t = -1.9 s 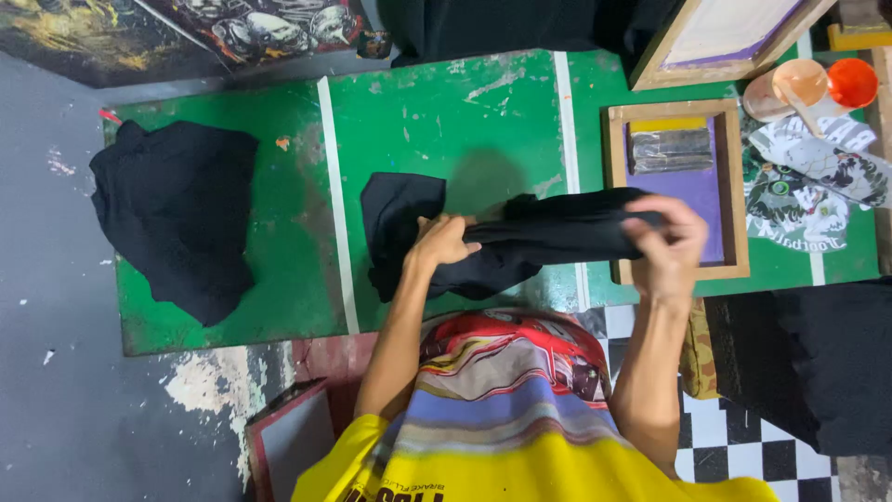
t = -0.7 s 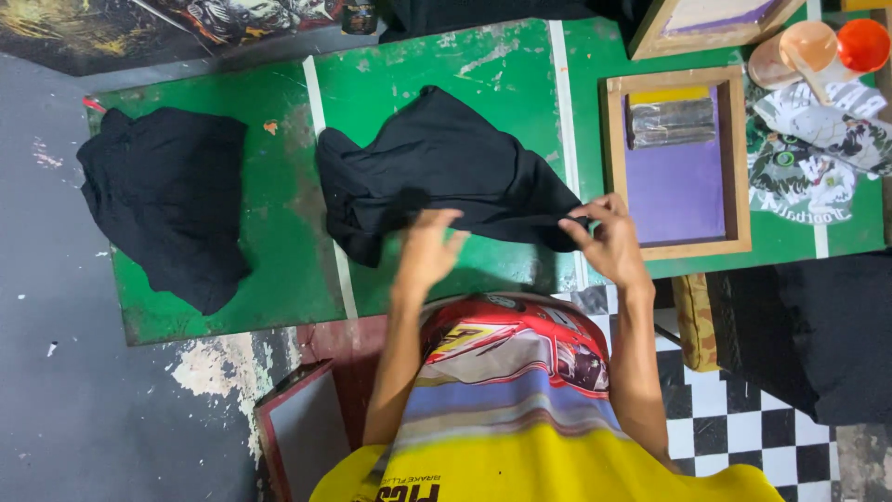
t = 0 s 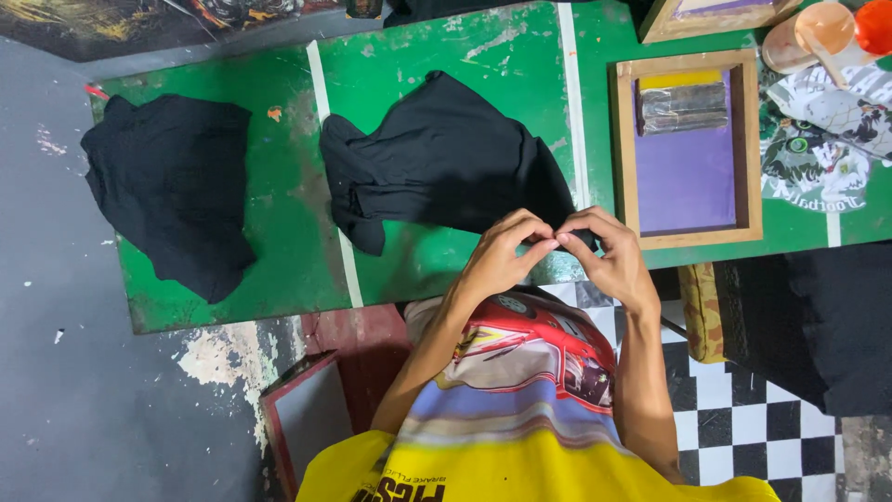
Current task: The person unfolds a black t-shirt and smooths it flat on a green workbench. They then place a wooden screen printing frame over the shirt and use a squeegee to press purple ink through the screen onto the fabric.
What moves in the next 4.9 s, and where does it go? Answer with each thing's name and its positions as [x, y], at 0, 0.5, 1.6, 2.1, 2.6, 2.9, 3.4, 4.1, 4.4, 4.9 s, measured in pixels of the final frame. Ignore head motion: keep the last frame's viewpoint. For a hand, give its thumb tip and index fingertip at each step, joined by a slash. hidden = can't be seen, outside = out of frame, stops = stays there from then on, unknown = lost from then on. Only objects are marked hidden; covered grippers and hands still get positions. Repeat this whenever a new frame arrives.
black t-shirt: [446, 165] [445, 167] [426, 175] [431, 177] [429, 175] [435, 175] [440, 178] [471, 191] stops
left hand: [553, 244]/[553, 236] [545, 245]/[544, 237] [481, 245]/[489, 240] [482, 244]/[479, 238] [469, 239]/[473, 229] [462, 235]/[463, 227] [455, 233]/[458, 225] [449, 239]/[449, 235] [456, 244]/[453, 239] [472, 263]/[470, 264]
right hand: [558, 235]/[556, 230] [570, 236]/[569, 231] [490, 246]/[487, 233] [500, 238]/[500, 227] [493, 242]/[487, 233] [502, 229]/[495, 222] [484, 250]/[489, 244] [550, 196]/[562, 191] [500, 243]/[502, 242] [485, 262]/[482, 255]

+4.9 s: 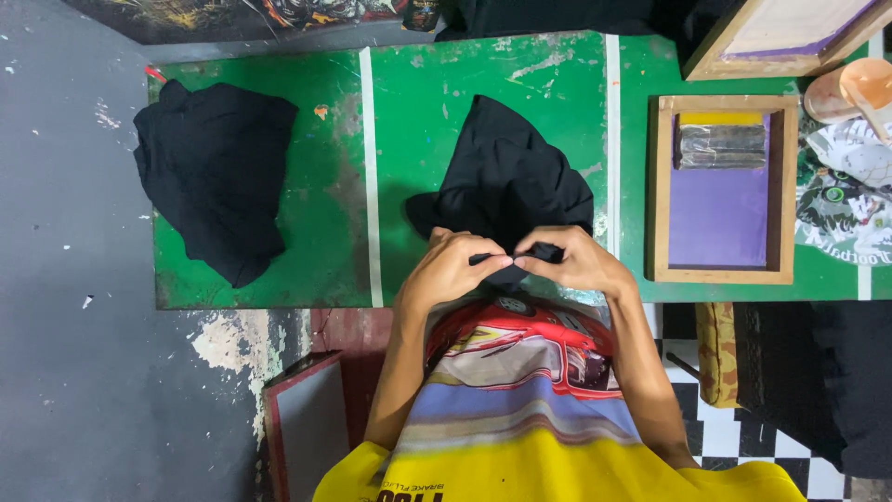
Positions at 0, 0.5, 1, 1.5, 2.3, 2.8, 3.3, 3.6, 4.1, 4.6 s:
left hand: [507, 260]/[504, 261] [507, 248]/[517, 223] [535, 261]/[536, 216] [483, 220]/[479, 215] [532, 255]/[536, 190] [534, 252]/[540, 195] [508, 237]/[519, 193] [515, 245]/[521, 192] [508, 237]/[504, 194] [467, 213]/[460, 202]
right hand: [518, 262]/[517, 254] [531, 270]/[523, 246] [531, 262]/[525, 253] [592, 196]/[593, 186] [544, 197]/[577, 180] [549, 192]/[587, 174] [558, 201]/[588, 172] [527, 213]/[533, 191] [552, 204]/[549, 192] [581, 193]/[579, 191]

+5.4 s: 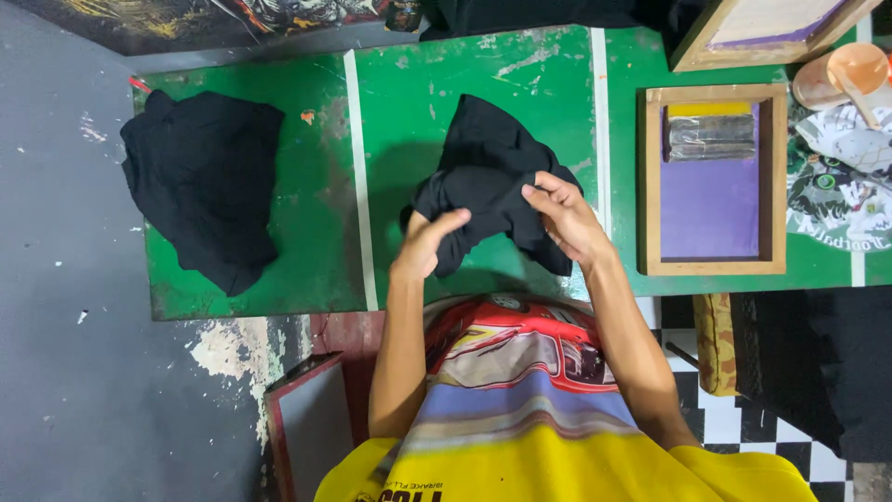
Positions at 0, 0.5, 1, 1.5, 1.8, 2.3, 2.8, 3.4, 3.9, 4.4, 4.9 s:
black t-shirt: [493, 187] [499, 196] [510, 201] [503, 206] [505, 193] [503, 190] [504, 196] [508, 190] [500, 195] [492, 179] [491, 179]
left hand: [470, 212]/[454, 182] [474, 232]/[462, 197] [480, 243]/[477, 233] [449, 243]/[463, 217] [472, 227]/[474, 213] [469, 238]/[466, 215] [486, 250]/[478, 205] [469, 238]/[458, 197] [447, 223]/[428, 189] [478, 235]/[483, 199] [496, 221]/[497, 213]
right hand: [526, 190]/[519, 187] [552, 187]/[552, 183] [546, 155]/[539, 144] [578, 227]/[561, 220] [570, 219]/[576, 221] [540, 213]/[536, 222] [485, 225]/[520, 235] [499, 224]/[518, 216] [528, 220]/[538, 215] [491, 228]/[503, 200] [504, 217]/[497, 207]

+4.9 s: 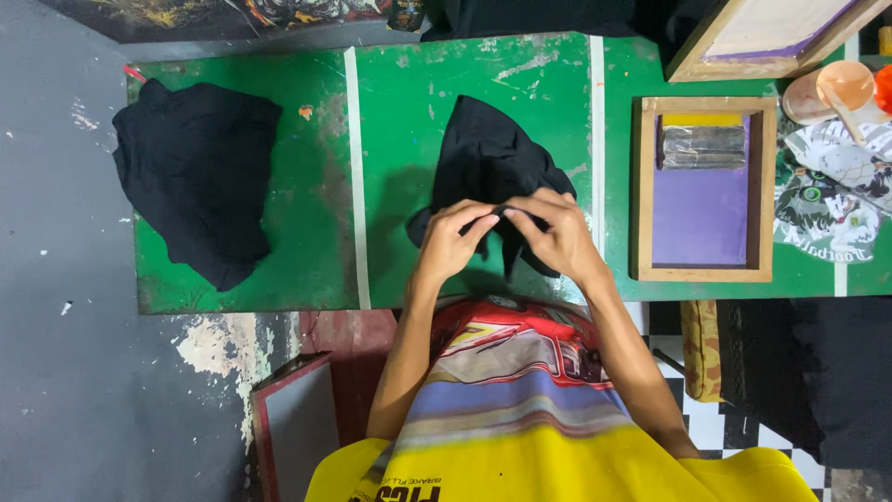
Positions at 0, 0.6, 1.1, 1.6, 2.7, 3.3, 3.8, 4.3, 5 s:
black t-shirt: [496, 176] [502, 172] [500, 172] [499, 173] [482, 210] [471, 205] [478, 204] [480, 207] [492, 218]
left hand: [499, 218]/[500, 210] [491, 213]/[483, 197] [500, 223]/[495, 214] [487, 218]/[483, 213] [447, 230]/[454, 226] [513, 251]/[512, 239] [484, 232]/[484, 230] [479, 238]/[475, 241] [488, 251]/[486, 257]
right hand: [509, 213]/[502, 203] [497, 234]/[494, 203] [510, 216]/[492, 196] [504, 214]/[495, 201] [549, 227]/[551, 209] [518, 243]/[514, 232] [559, 197]/[559, 196] [521, 215]/[511, 212] [521, 241]/[519, 240]

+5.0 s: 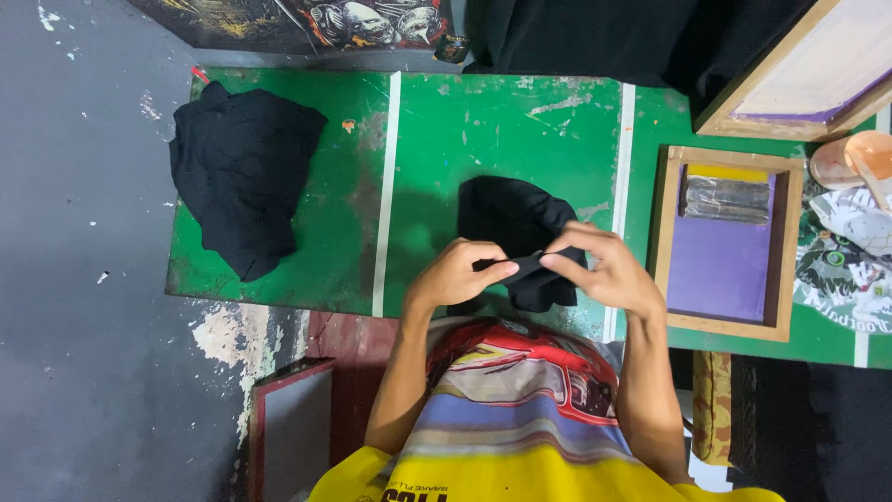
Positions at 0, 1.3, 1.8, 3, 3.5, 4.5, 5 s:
black t-shirt: [519, 237] [529, 248] [536, 251] [550, 209] [577, 193] [534, 226] [527, 237]
left hand: [512, 268]/[508, 274] [528, 281]/[523, 289] [530, 266]/[532, 270] [529, 203]/[521, 197] [526, 216]/[522, 195] [500, 229]/[496, 245] [459, 230]/[459, 218]
right hand: [545, 261]/[543, 260] [561, 279]/[566, 287] [551, 309]/[534, 266] [579, 185]/[601, 124] [604, 197]/[679, 128] [584, 199]/[580, 200] [621, 220]/[537, 225]

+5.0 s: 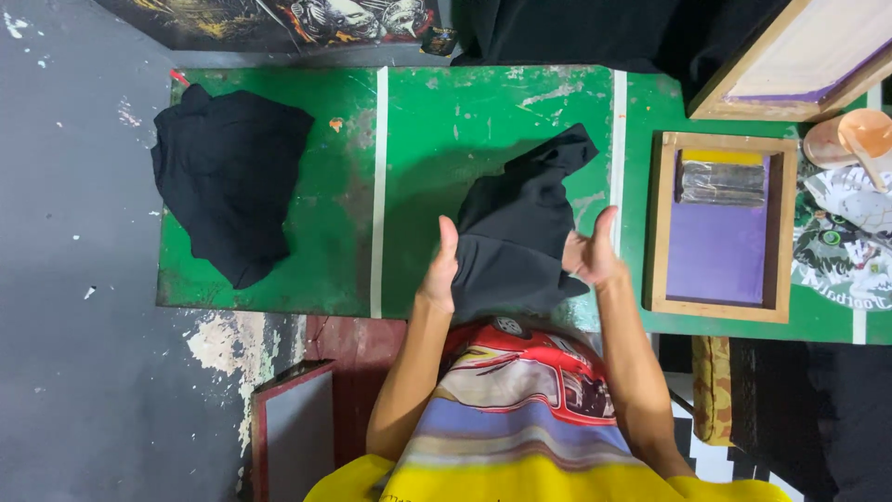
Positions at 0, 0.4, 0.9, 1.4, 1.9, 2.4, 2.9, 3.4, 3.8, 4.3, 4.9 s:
black t-shirt: [519, 230] [518, 211] [526, 198] [531, 198] [529, 203] [525, 202] [532, 211] stops
left hand: [450, 226]/[450, 213] [440, 230]/[450, 214] [509, 234]/[505, 251] [507, 244]/[505, 238] [476, 231]/[476, 226] [457, 237]/[467, 217] [468, 252]/[471, 246] [478, 229]/[477, 234] [481, 231]/[472, 238] [486, 250]/[470, 221] [484, 255]/[457, 229]
right hand: [613, 210]/[529, 218] [579, 215]/[541, 201] [514, 236]/[511, 250] [520, 242]/[530, 239] [539, 235]/[544, 237] [571, 234]/[573, 224] [546, 267]/[547, 264] [512, 236]/[520, 231] [509, 233]/[530, 219] [530, 229]/[536, 232] [544, 229]/[536, 230]

